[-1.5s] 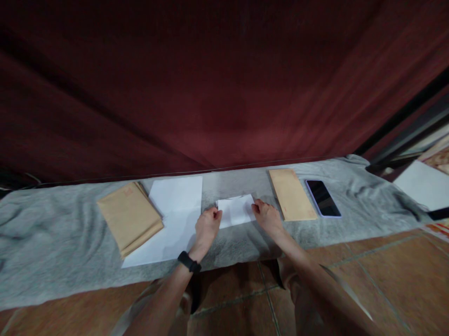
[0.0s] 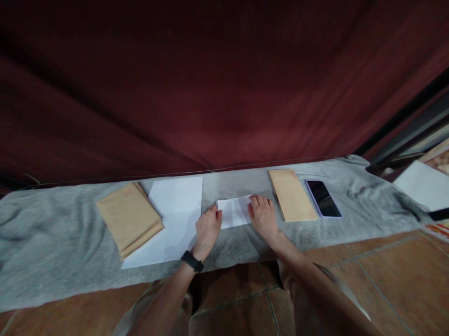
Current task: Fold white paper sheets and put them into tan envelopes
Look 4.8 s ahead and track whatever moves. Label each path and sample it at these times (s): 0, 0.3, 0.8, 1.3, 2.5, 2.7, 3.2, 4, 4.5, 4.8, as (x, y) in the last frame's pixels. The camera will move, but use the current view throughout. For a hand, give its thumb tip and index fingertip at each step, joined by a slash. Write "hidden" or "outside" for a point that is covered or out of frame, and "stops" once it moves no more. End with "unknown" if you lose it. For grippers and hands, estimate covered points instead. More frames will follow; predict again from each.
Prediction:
folded white paper sheet: (236, 212) (235, 212) (236, 212) (235, 212) (235, 211) (235, 211) (236, 211) (232, 203) (234, 202) (239, 213)
left hand: (219, 213)/(217, 215) (219, 213)/(217, 213) (218, 212)/(214, 209) (246, 221)/(240, 203) (230, 218)/(231, 203) (230, 218)/(227, 203) (230, 219)/(227, 204) (240, 211)/(238, 202) (228, 206)/(227, 203) (225, 215)/(218, 201)
right hand: (250, 206)/(249, 201) (237, 215)/(235, 203) (236, 218)/(236, 203) (242, 220)/(237, 205) (234, 218)/(231, 203) (239, 216)/(239, 201) (255, 207)/(255, 195) (252, 197)/(247, 201) (250, 206)/(248, 205) (254, 213)/(255, 215)

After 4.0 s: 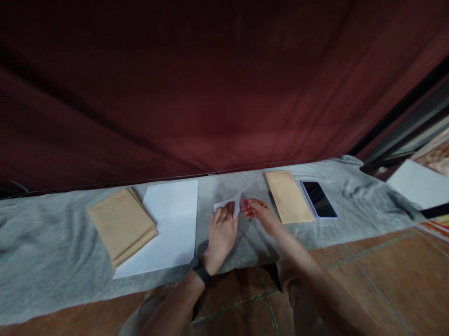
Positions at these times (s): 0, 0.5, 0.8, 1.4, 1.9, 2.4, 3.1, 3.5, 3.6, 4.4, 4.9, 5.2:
folded white paper sheet: (228, 207) (230, 206) (235, 217) (233, 222) stops
left hand: (235, 215)/(234, 205) (224, 210)/(222, 207) (221, 220)/(214, 206) (217, 225)/(218, 210) (243, 224)/(237, 207) (239, 226)/(233, 209) (230, 227)/(224, 211) (229, 228)/(223, 211) (229, 228)/(223, 211) (242, 231)/(238, 213) (234, 227)/(229, 212) (232, 227)/(226, 212)
right hand: (248, 201)/(243, 205) (246, 209)/(244, 209) (250, 216)/(251, 218) (232, 224)/(228, 212) (234, 231)/(230, 213) (240, 226)/(236, 210) (248, 223)/(248, 207) (247, 221)/(246, 203) (243, 223)/(240, 205) (242, 229)/(237, 213) (244, 226)/(243, 210) (249, 224)/(248, 208)

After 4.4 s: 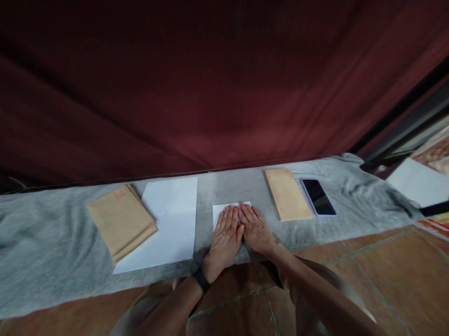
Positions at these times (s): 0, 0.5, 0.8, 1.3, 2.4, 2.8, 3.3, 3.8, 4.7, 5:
folded white paper sheet: (233, 219) (233, 218) (233, 219) (234, 217) (230, 196) (235, 214) (235, 220) stops
left hand: (241, 228)/(238, 209) (233, 224)/(229, 209) (231, 224)/(226, 209) (231, 224)/(226, 208) (218, 205)/(216, 210) (219, 217)/(216, 209) (216, 222)/(216, 213) (215, 225)/(215, 214) (214, 215)/(215, 204) (219, 207)/(215, 197)
right hand: (241, 225)/(236, 210) (244, 223)/(243, 207) (248, 221)/(247, 205) (253, 211)/(252, 207) (250, 201)/(246, 199) (247, 212)/(247, 214) (251, 208)/(249, 199) (232, 230)/(227, 215) (243, 214)/(241, 202) (243, 209)/(243, 211)

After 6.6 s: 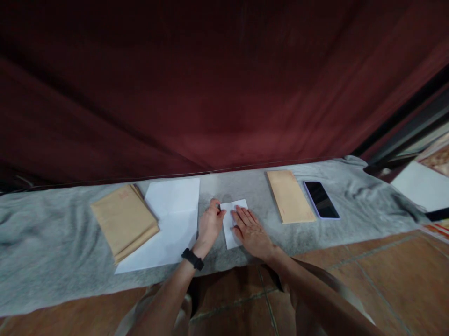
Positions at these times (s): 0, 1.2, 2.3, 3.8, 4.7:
left hand: (222, 211)/(221, 204) (235, 232)/(234, 215) (227, 204)/(224, 207) (225, 213)/(223, 202) (223, 211)/(222, 199)
right hand: (235, 230)/(232, 214) (242, 218)/(241, 204) (232, 232)/(236, 209) (237, 222)/(237, 207) (237, 233)/(237, 215)

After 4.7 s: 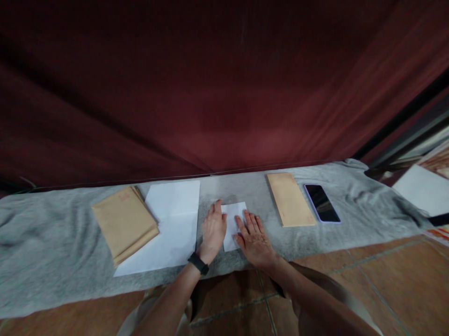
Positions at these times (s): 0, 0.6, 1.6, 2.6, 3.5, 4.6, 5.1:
folded white paper sheet: (236, 226) (236, 226) (236, 225) (236, 224) (226, 218) (238, 227) (235, 225)
left hand: (223, 214)/(223, 202) (248, 226)/(245, 209) (259, 268)/(259, 243) (246, 249)/(246, 230) (215, 211)/(215, 206) (232, 220)/(233, 206) (242, 225)/(240, 210)
right hand: (237, 236)/(237, 218) (245, 240)/(237, 227) (246, 217)/(240, 207) (250, 214)/(247, 205) (242, 214)/(238, 207) (246, 228)/(247, 228) (247, 225)/(245, 225)

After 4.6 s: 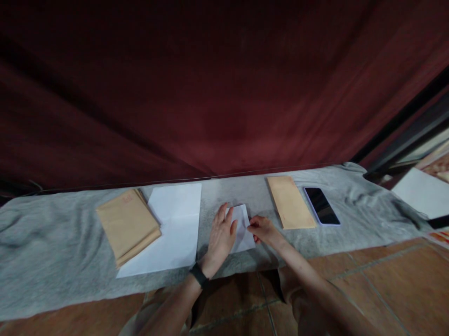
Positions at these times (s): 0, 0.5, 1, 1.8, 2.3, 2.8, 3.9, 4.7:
left hand: (233, 222)/(234, 209) (242, 227)/(241, 212) (243, 228)/(242, 212) (253, 252)/(247, 227) (249, 254)/(246, 234) (245, 266)/(244, 247) (240, 233)/(241, 218) (245, 237)/(249, 222)
right hand: (247, 230)/(247, 230) (248, 228)/(246, 227) (251, 219)/(246, 217) (246, 222)/(240, 210) (244, 234)/(239, 223) (233, 236)/(228, 224) (239, 238)/(235, 224) (252, 234)/(243, 228)

